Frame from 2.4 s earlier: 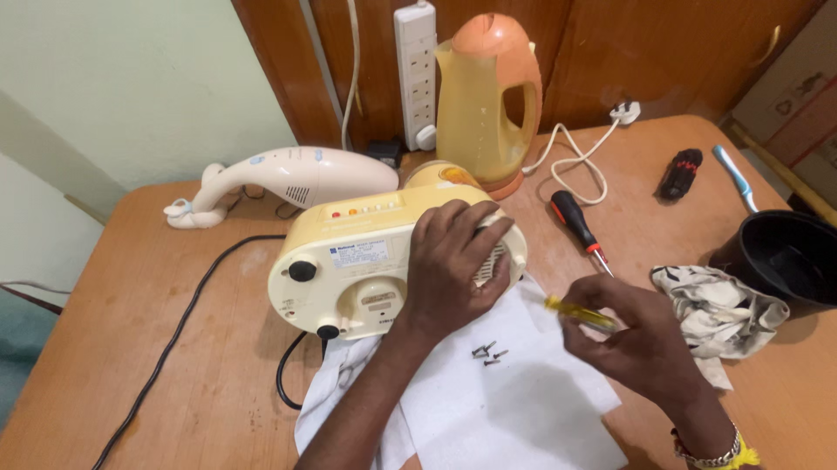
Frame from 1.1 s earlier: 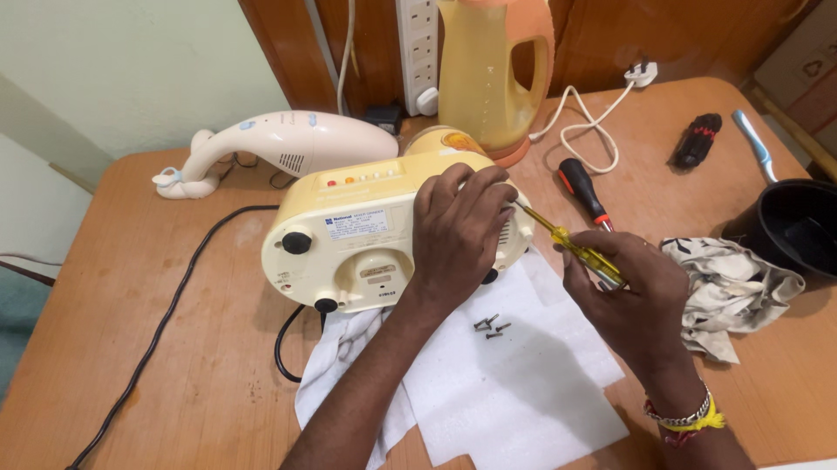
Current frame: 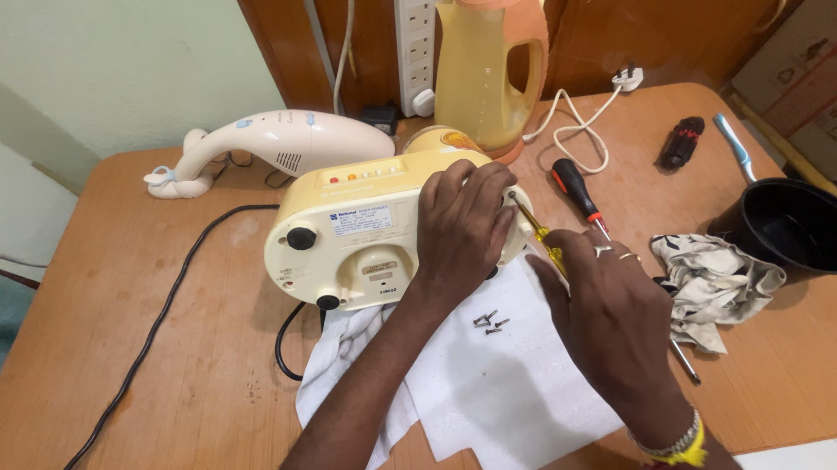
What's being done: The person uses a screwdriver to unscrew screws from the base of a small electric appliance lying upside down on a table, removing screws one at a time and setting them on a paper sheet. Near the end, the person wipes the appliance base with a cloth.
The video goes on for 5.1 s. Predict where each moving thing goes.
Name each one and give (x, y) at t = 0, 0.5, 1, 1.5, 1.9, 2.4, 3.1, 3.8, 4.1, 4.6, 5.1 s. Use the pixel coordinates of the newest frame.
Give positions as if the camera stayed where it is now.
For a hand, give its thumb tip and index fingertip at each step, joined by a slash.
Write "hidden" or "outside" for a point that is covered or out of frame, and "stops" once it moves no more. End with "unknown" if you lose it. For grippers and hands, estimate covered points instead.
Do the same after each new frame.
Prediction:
small yellow screwdriver: (549, 245) (551, 241) (555, 239) (555, 236) (552, 239) (547, 241) (554, 239) (554, 232) (549, 232) (552, 229) (551, 225)
left hand: (512, 212)/(509, 176) (525, 218)/(524, 195) (516, 213)/(517, 182) (517, 211)/(517, 179) (516, 211)/(517, 178) (513, 216)/(520, 202) (521, 209)/(522, 193) (513, 206)/(512, 163) (514, 205)/(506, 161) stops
right hand: (541, 262)/(559, 245) (544, 256)/(568, 234) (543, 255)/(571, 237) (548, 248)/(584, 250) (552, 250)/(576, 243) (545, 258)/(559, 249) (551, 265)/(579, 212) (545, 247)/(576, 251) (546, 249)/(565, 238) (554, 243)/(571, 241) (566, 247)/(562, 231)

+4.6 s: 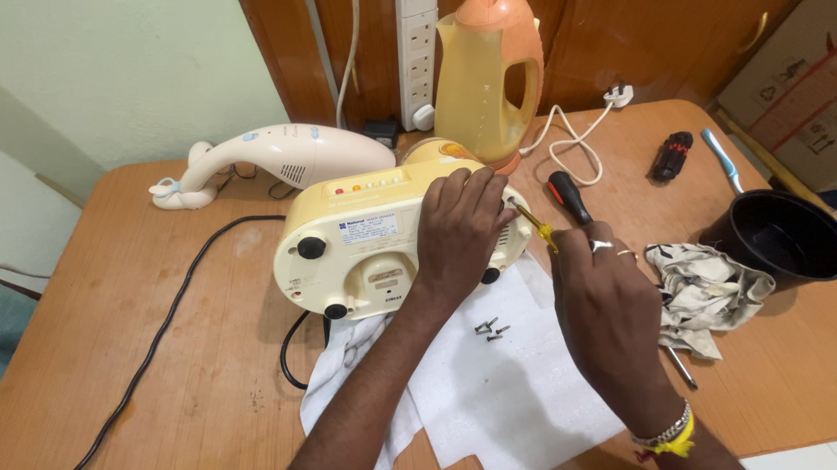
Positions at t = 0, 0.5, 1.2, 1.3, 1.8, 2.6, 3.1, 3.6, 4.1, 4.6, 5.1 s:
small yellow screwdriver: (549, 239) (549, 235) (552, 231) (552, 231) (568, 232) (534, 304) stops
small dark screw: hidden hidden hidden hidden hidden (484, 334) (504, 282) (503, 274) (503, 269) stops
left hand: (515, 216)/(501, 177) (514, 215)/(501, 177) (511, 216)/(502, 175) (511, 215)/(502, 175) (511, 217)/(504, 176) (485, 216)/(486, 171) stops
right hand: (552, 252)/(568, 250) (564, 256)/(559, 240) (565, 250)/(551, 220) (564, 244)/(551, 217) (565, 243)/(571, 223) (493, 345)/(490, 341) (523, 295)/(509, 282) (515, 284)/(510, 272) (511, 275)/(509, 266) stops

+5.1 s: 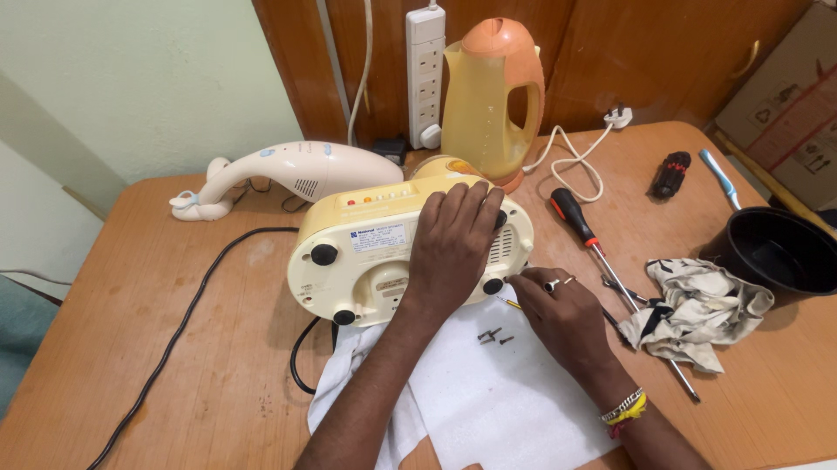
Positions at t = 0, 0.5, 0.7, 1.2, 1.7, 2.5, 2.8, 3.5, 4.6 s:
small yellow screwdriver: (534, 312) (534, 312) (534, 312) (563, 317) (552, 320) (537, 325) (536, 319) (536, 323) (539, 326)
left hand: (493, 228)/(494, 187) (495, 229)/(493, 188) (495, 228)/(493, 185) (496, 294)/(496, 274) (503, 291)/(503, 271) (522, 305)/(537, 311) (525, 300)/(537, 313) (523, 295)/(533, 309) (521, 292)/(532, 305)
right hand: (517, 291)/(514, 278) (508, 292)/(514, 282) (521, 308)/(536, 287) (560, 326)/(564, 308) (547, 329)/(550, 312) (528, 348)/(544, 322) (540, 339)/(545, 312) (542, 341)/(544, 315) (536, 345)/(551, 314)

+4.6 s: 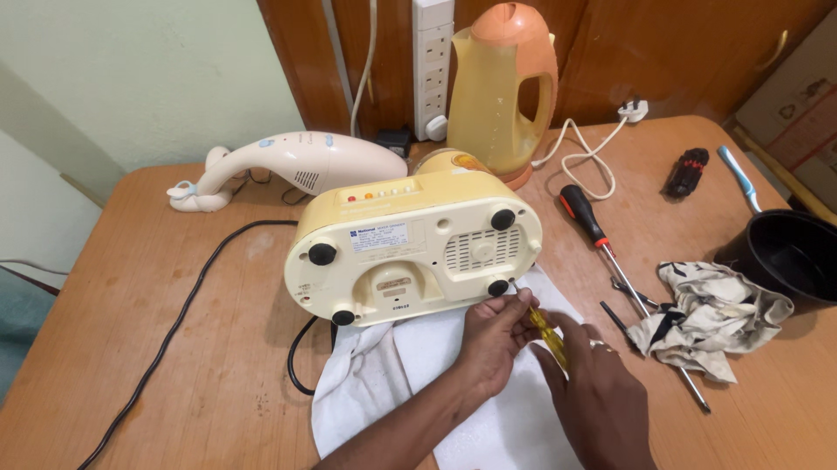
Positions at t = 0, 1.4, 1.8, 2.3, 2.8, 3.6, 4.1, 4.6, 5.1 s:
small yellow screwdriver: (544, 329) (543, 316) (543, 313) (545, 311) (540, 311) (542, 308) (538, 308) (537, 308) (546, 305)
left hand: (526, 290)/(537, 303) (529, 293)/(543, 302) (525, 291)/(540, 300) (530, 301)/(525, 324) (487, 291)/(497, 266) (486, 290)/(494, 264) (454, 220)/(412, 173) (438, 221)/(367, 213) (437, 223)/(370, 212)
right hand: (539, 346)/(556, 314) (549, 337)/(558, 310) (552, 332)/(554, 311) (544, 324)/(557, 304) (542, 328)/(545, 303) (535, 318)/(556, 294) (540, 324)/(543, 294) (538, 321)/(541, 293) (546, 308)/(550, 291)

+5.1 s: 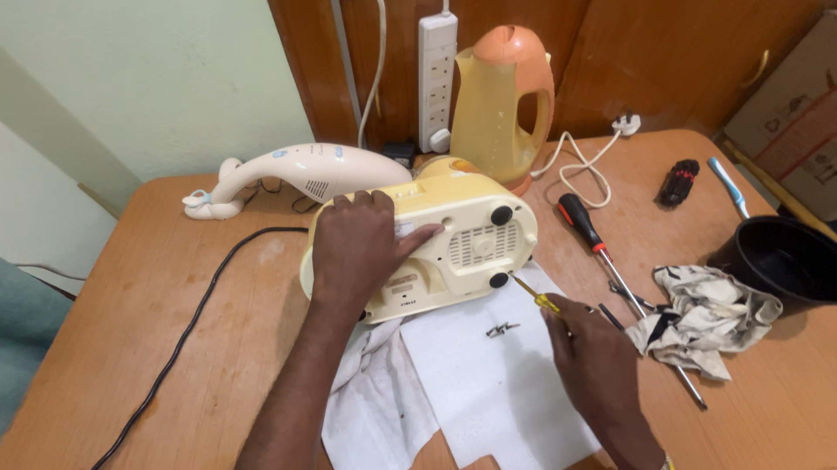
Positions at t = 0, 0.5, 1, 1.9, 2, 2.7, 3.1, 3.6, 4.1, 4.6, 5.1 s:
cream and yellow electric appliance: (417, 247) (421, 244) (430, 242) (448, 236) (450, 235) (451, 235) (459, 231) (430, 219) (419, 223) (405, 221) (408, 250)
small dark screw: hidden hidden (505, 323) (463, 307) (449, 307) (445, 313) (451, 296) (479, 251) (558, 168) (518, 183) (540, 228)
left hand: (440, 230)/(375, 220) (362, 252)/(318, 209) (337, 245)/(336, 210) (346, 260)/(341, 210) (351, 255)/(343, 209) (362, 252)/(348, 214) (379, 241)/(362, 205) (331, 230)/(339, 214) (315, 236)/(334, 225) (292, 236)/(319, 223) (281, 245)/(314, 234)
right hand: (547, 312)/(550, 296) (538, 336)/(536, 317) (521, 331)/(511, 316) (487, 319)/(480, 306) (470, 315)/(466, 305) (462, 323)/(457, 312) (470, 305)/(466, 292) (496, 254)/(494, 240) (560, 175)/(555, 169) (531, 180)/(519, 183) (555, 228)/(540, 228)

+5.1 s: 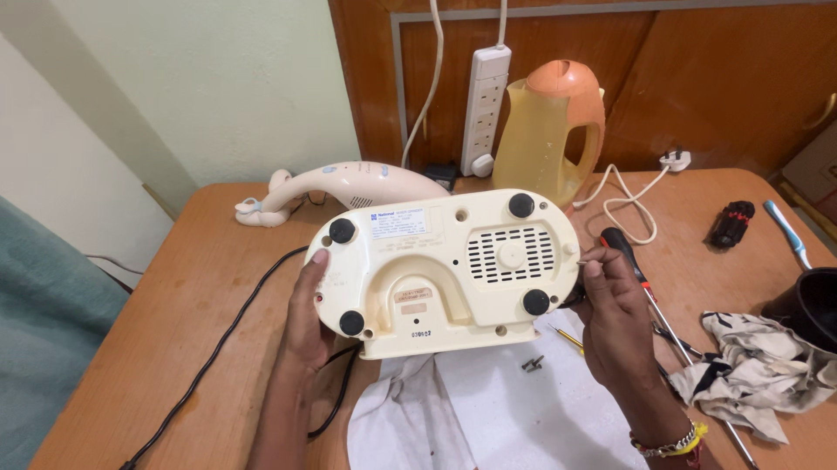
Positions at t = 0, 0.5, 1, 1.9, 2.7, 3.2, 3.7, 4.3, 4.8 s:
cream and yellow electric appliance: (442, 272) (434, 247) (430, 249) (429, 287) (434, 277) (428, 277) (417, 283) (430, 279) (433, 280)
small yellow screwdriver: (585, 349) (585, 349) (585, 349) (585, 349) (585, 349) (585, 349) (592, 347) (547, 324) (485, 332)
small dark screw: (581, 261) (524, 224) (516, 227) (505, 280) (478, 328) stops
left hand: (319, 256)/(351, 247) (328, 250)/(352, 244) (476, 341)/(422, 225) (495, 357)/(456, 237) (499, 346)/(454, 224) (493, 349)/(447, 224) (485, 358)/(441, 230) (498, 352)/(453, 227) (506, 349)/(456, 227)
right hand: (594, 262)/(579, 260) (530, 221)/(526, 227) (523, 224)/(522, 226) (523, 278)/(518, 280) (526, 334)/(504, 321) (604, 352)/(599, 332) (616, 369)/(605, 344) (631, 357)/(608, 328) (607, 371)/(548, 326)

